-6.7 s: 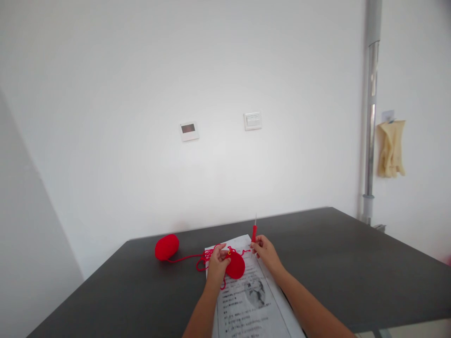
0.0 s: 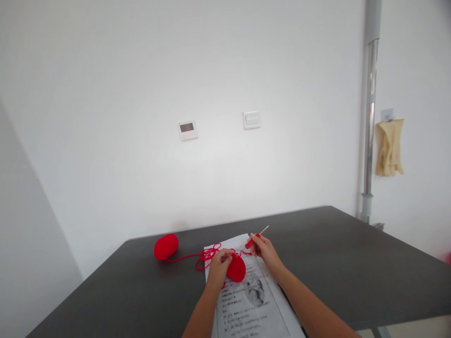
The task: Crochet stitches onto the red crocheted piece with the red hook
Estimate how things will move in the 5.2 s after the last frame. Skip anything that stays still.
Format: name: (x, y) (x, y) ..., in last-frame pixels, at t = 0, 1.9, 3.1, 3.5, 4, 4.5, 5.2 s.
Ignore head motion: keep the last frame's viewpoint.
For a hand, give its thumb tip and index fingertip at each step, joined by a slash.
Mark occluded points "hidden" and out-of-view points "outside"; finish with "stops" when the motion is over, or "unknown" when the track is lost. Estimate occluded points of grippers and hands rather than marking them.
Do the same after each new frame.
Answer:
red crocheted piece: hidden (239, 267) hidden (249, 262) (249, 260) (248, 259) (244, 262)
red-handled crochet hook: (255, 238) (255, 245) hidden (254, 248) stops
loose red yarn strand: (211, 255) (211, 254) (211, 254) (211, 254) (212, 254) (219, 256) (220, 256)
right hand: (248, 235)/(245, 235) (242, 244)/(239, 242) unknown

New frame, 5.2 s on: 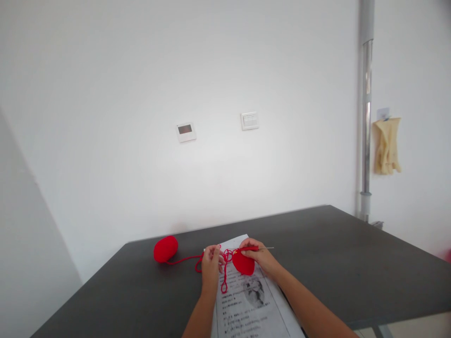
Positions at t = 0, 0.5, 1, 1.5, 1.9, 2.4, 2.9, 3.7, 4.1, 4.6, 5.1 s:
red crocheted piece: (244, 263) (240, 266) (241, 270) (242, 268) (245, 265) (247, 265) (245, 265) (249, 253) (255, 245) stops
red-handled crochet hook: (253, 249) (251, 248) (249, 242) (251, 250) (252, 249) (252, 248) (251, 251) (256, 244) (263, 239) (266, 237) (263, 238)
loose red yarn strand: (220, 257) (210, 256) (210, 256) (210, 256) (210, 256) (211, 255) (211, 255) (216, 255) (219, 255) stops
left hand: (220, 246)/(220, 244) (232, 251)/(233, 246) (235, 254)/(236, 249) (234, 253)/(236, 249) (230, 251)/(231, 247) (235, 254)/(236, 252) (233, 252)/(233, 249) (230, 251)/(228, 248) (225, 247)/(224, 242) (224, 248)/(223, 244) (221, 249)/(218, 244)
right hand: (240, 248)/(237, 245) (239, 249)/(236, 246) (240, 247)/(237, 245) (238, 251)/(235, 249) (239, 250)/(236, 247) (239, 250)/(236, 249) (238, 251)/(234, 250) (245, 240)/(241, 238) (253, 232)/(251, 230) (259, 231)/(257, 229) (254, 233)/(252, 231)

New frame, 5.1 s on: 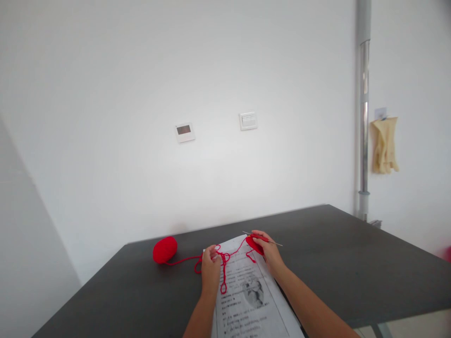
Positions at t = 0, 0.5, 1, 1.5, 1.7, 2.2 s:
red crocheted piece: (255, 245) (246, 258) stops
left hand: (220, 249)/(217, 244) (229, 256)/(227, 250) (226, 250)/(224, 247) (227, 250)/(226, 247) (232, 252)/(232, 249) (222, 247)/(221, 244)
right hand: (253, 233)/(252, 231) (243, 245)/(242, 241) (241, 248)/(241, 243) (241, 249)/(240, 244) (238, 251)/(235, 243) (242, 243)/(241, 239)

